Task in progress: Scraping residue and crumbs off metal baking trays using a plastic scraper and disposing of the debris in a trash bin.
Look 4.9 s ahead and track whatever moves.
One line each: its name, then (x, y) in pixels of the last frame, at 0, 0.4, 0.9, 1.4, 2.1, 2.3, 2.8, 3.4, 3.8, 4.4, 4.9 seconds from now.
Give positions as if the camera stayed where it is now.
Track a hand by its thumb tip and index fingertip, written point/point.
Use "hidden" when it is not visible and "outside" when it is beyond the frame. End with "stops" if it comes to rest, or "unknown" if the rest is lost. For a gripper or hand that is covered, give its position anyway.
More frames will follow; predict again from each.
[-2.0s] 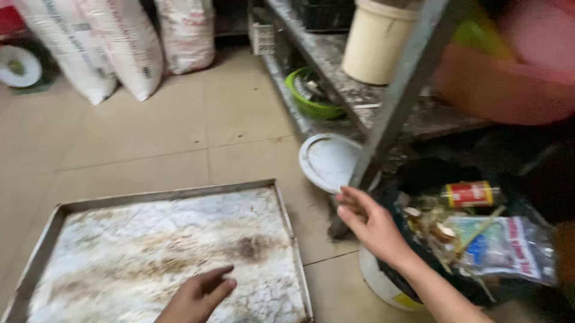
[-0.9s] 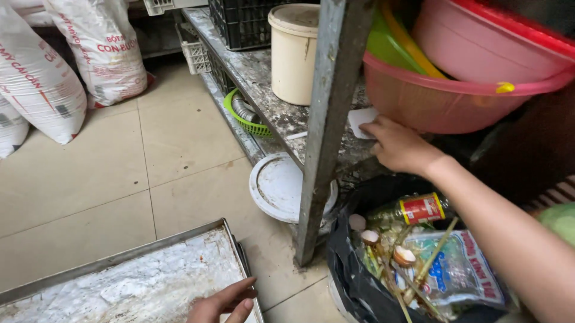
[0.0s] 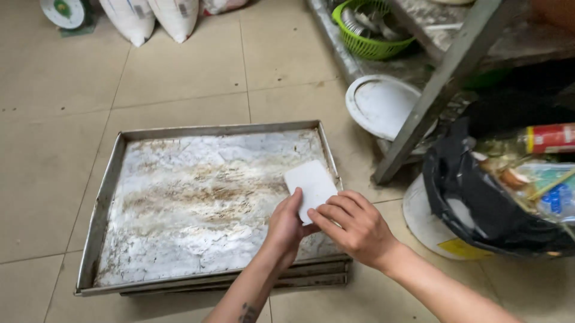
white plastic scraper: (312, 188) (315, 184) (188, 221) (77, 231) (170, 197) (187, 203) (235, 194) (197, 196) (211, 197) (192, 192) (217, 190)
deep scratched metal baking tray with a brown streak: (211, 202) (211, 202) (211, 202) (235, 200) (230, 203) (231, 207) (225, 207) (222, 209) stops
left hand: (296, 188)/(313, 192) (301, 180)/(313, 184) (185, 218)/(185, 215) (84, 233)/(64, 223) (169, 190)/(171, 207) (182, 193)/(177, 191) (235, 191)/(233, 190) (202, 201)/(196, 186) (207, 198)/(199, 189) (195, 193)/(188, 184) (219, 190)/(212, 182)
right hand: (327, 227)/(313, 211) (531, 145)/(530, 132) (342, 190)/(353, 176) (328, 208)/(328, 209) (331, 196)/(338, 187) (333, 199)/(339, 194) (330, 197)/(334, 190) stops

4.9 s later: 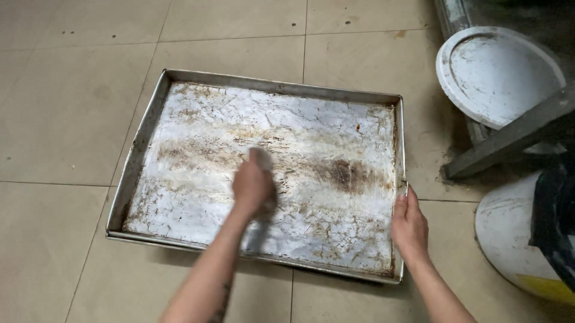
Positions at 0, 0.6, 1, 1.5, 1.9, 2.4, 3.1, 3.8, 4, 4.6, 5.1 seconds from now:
white plastic scraper: (262, 168) (176, 146) (335, 163) (298, 122) (213, 99) (356, 123) (387, 109) (387, 169) (385, 225) (367, 249) (362, 248)
deep scratched metal baking tray with a brown streak: (264, 170) (270, 170) (268, 168) (268, 167) (282, 170) (264, 171) (265, 161) (264, 167) (267, 174) (255, 179) (255, 185)
left hand: (264, 169)/(257, 157) (185, 143)/(167, 130) (331, 160)/(331, 151) (297, 117)/(290, 107) (206, 98)/(207, 94) (358, 127)/(356, 127) (377, 109)/(388, 103) (379, 171)/(387, 159) (372, 223)/(384, 212) (357, 241)/(366, 232) (346, 250)/(353, 243)
right hand: (402, 197)/(410, 186) (403, 195)/(412, 184) (403, 193)/(410, 181) (405, 195)/(413, 184) (412, 200)/(419, 190) (405, 197)/(411, 188) (413, 195)/(413, 187) (423, 197)/(412, 188) (422, 201)/(411, 192) (403, 230)/(395, 216) (405, 241)/(394, 231)

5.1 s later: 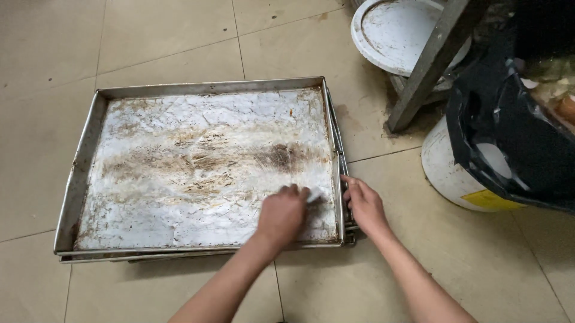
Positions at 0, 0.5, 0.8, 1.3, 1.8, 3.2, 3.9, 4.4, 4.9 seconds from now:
white plastic scraper: (311, 197) (300, 197) (324, 189) (320, 178) (317, 163) outside (69, 205) (48, 201) outside
deep scratched metal baking tray with a brown streak: (205, 166) (204, 158) (205, 154) (201, 149) (206, 146) (206, 146) (214, 150) (207, 97) (63, 115)
left hand: (296, 202)/(303, 195) (303, 201)/(289, 187) (328, 190)/(314, 177) (320, 171)/(313, 158) (320, 160)/(320, 142) outside (61, 196)/(47, 200) (10, 197)/(14, 193) outside
right hand: (351, 184)/(342, 179) (341, 190)/(341, 191) (342, 186)/(341, 187) (342, 173)/(343, 177) (376, 145)/(351, 162) (377, 122)/(369, 119) (340, 158)/(353, 166) (343, 108)/(350, 92) (27, 91)/(47, 92)

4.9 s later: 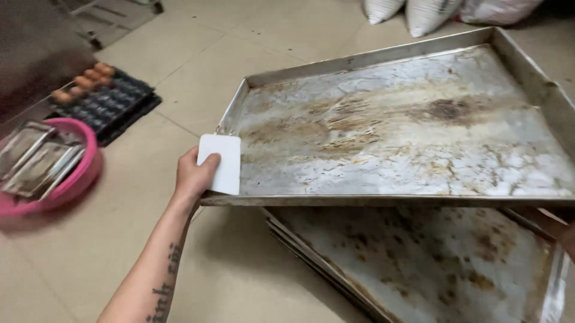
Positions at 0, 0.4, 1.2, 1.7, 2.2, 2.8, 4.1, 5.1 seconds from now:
white plastic scraper: (219, 164) (144, 230) (145, 240) (170, 245) stops
deep scratched metal baking tray with a brown streak: (382, 124) (247, 140) (194, 136) (235, 129) stops
pink plastic basket of small metal pans: (43, 166) (43, 166) (43, 166) (26, 126) (21, 149) (72, 106) outside hidden
left hand: (217, 157)/(215, 152) (138, 227)/(135, 227) (141, 238)/(142, 244) (76, 161)/(83, 170) (40, 194)/(39, 202) (66, 173)/(65, 167) outside (309, 124)/(301, 117)
right hand: (521, 156)/(511, 156) (335, 103)/(337, 105) (244, 116)/(252, 112) (207, 127)/(218, 115) (236, 115)/(239, 106) (327, 104)/(328, 96) outside (538, 135)/(518, 127)

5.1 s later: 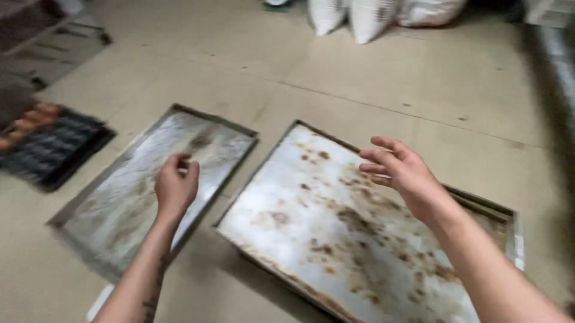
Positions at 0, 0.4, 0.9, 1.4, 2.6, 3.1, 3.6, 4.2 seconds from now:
white plastic scraper: (99, 303) (99, 303) (99, 303) hidden (222, 192) (222, 194) (244, 215) (295, 211)
deep scratched metal baking tray with a brown streak: (157, 187) (144, 185) (92, 185) (145, 204) stops
shallow metal baking tray with brown spots: (364, 235) (364, 235) (364, 235) (364, 235) (344, 225) (340, 225) (348, 230) (337, 228)
left hand: (202, 165)/(195, 160) (190, 219)/(185, 219) (134, 230)/(135, 230) (90, 291)/(75, 290) (226, 187)/(215, 175) (226, 188)/(215, 176) (253, 211)/(245, 196) (299, 220)/(294, 196)
right hand: (377, 151)/(373, 143) (252, 145)/(258, 138) (270, 145)/(274, 140) (309, 155)/(313, 147) (467, 297)/(492, 293) (491, 312)/(500, 311) (476, 305)/(484, 307) outside/(488, 302)

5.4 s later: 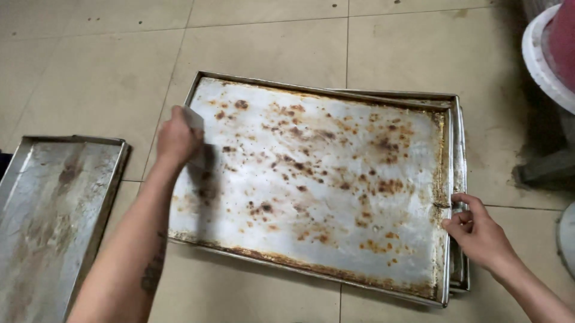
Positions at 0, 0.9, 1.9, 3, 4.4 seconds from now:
white plastic scraper: (191, 130) (193, 108) (276, 97) (449, 121) (409, 114)
shallow metal baking tray with brown spots: (310, 179) (309, 185) (298, 181) (323, 174) (307, 175)
left hand: (202, 130)/(188, 116) (201, 106)/(185, 92) (278, 105)/(272, 101) (437, 130)/(449, 121) (405, 123)/(416, 115)
right hand: (444, 222)/(455, 198) (445, 226)/(458, 203) (448, 227)/(460, 204) (455, 226)/(464, 201) (444, 255)/(446, 243)

